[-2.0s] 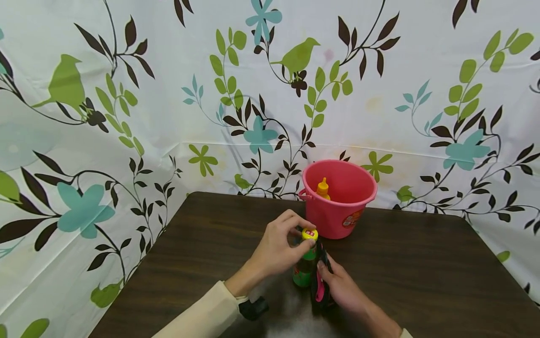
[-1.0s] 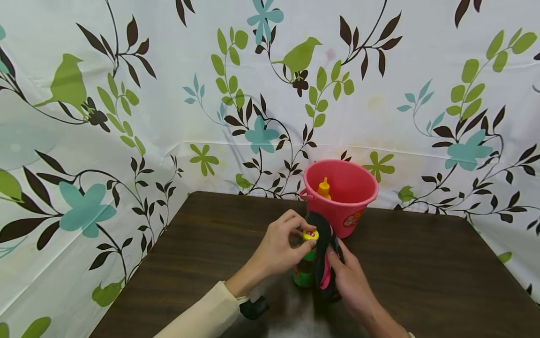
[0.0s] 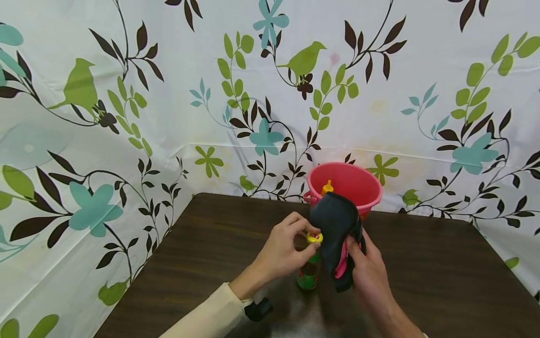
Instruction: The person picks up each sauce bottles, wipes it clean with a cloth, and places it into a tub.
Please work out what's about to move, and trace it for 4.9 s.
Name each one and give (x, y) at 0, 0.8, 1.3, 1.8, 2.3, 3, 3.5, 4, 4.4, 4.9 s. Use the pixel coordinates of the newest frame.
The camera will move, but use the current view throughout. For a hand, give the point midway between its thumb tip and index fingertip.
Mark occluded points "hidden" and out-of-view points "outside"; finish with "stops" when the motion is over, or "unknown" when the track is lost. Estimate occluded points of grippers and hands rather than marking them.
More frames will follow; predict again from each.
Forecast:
dark grey and pink cloth: (339, 237) (330, 255) (320, 256) (320, 266) (320, 276) (324, 272) (332, 240) (335, 234) (334, 242) (331, 248)
right hand: (337, 225) (322, 237) (307, 234) (306, 247) (307, 259) (311, 255) (322, 232) (328, 227) (328, 234) (321, 237)

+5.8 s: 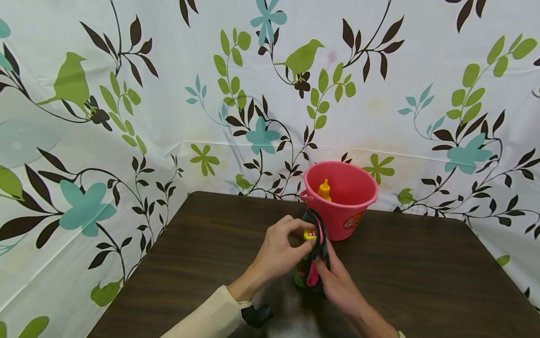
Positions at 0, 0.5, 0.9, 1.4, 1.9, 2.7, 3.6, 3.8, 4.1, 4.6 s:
dark grey and pink cloth: (317, 253) (321, 271) (320, 278) (323, 269) (329, 238) (333, 237) (321, 251) (318, 252) (318, 256) (322, 274)
right hand: (306, 240) (307, 257) (306, 266) (309, 256) (320, 234) (324, 233) (309, 238) (307, 237) (307, 242) (305, 261)

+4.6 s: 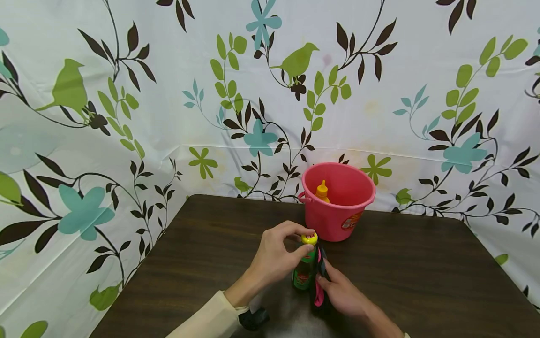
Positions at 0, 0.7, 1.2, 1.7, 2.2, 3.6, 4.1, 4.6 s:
dark grey and pink cloth: (321, 275) (322, 263) (330, 237) (334, 244) (330, 253) (316, 260) (320, 274) (320, 277)
right hand: (303, 262) (309, 250) (322, 235) (328, 237) (322, 241) (305, 245) (304, 258) (305, 262)

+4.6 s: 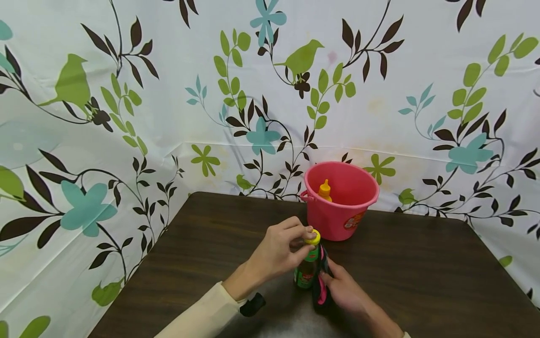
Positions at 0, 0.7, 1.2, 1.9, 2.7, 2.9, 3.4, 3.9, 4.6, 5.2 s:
dark grey and pink cloth: (322, 277) (325, 252) (331, 233) (336, 240) (332, 248) (329, 250) (323, 249) (319, 251) (324, 270) (324, 277)
right hand: (306, 261) (314, 240) (325, 227) (331, 236) (324, 236) (321, 233) (310, 236) (308, 237) (309, 261) (310, 264)

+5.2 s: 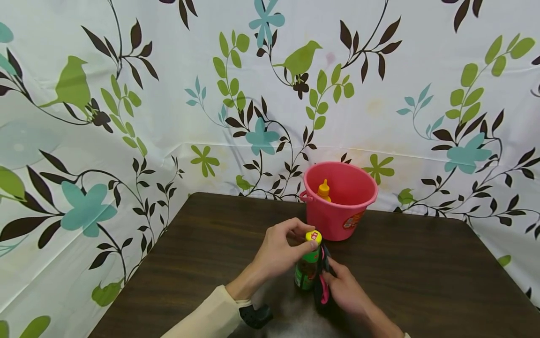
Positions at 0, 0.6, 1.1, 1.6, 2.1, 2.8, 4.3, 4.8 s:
dark grey and pink cloth: (323, 277) (325, 257) (331, 236) (335, 237) (336, 238) (335, 241) (323, 265) (324, 274)
right hand: (309, 264) (316, 246) (325, 231) (328, 231) (329, 231) (330, 230) (309, 254) (309, 268)

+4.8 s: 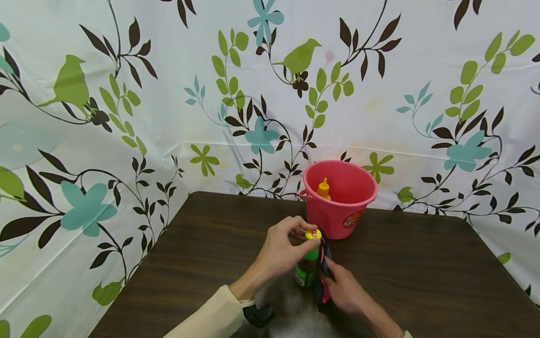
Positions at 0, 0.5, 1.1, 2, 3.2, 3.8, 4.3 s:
dark grey and pink cloth: (324, 272) (323, 263) (326, 247) (333, 231) (387, 254) (444, 271) (472, 281)
right hand: (309, 267) (305, 259) (309, 244) (320, 229) (393, 234) (453, 255) (479, 269)

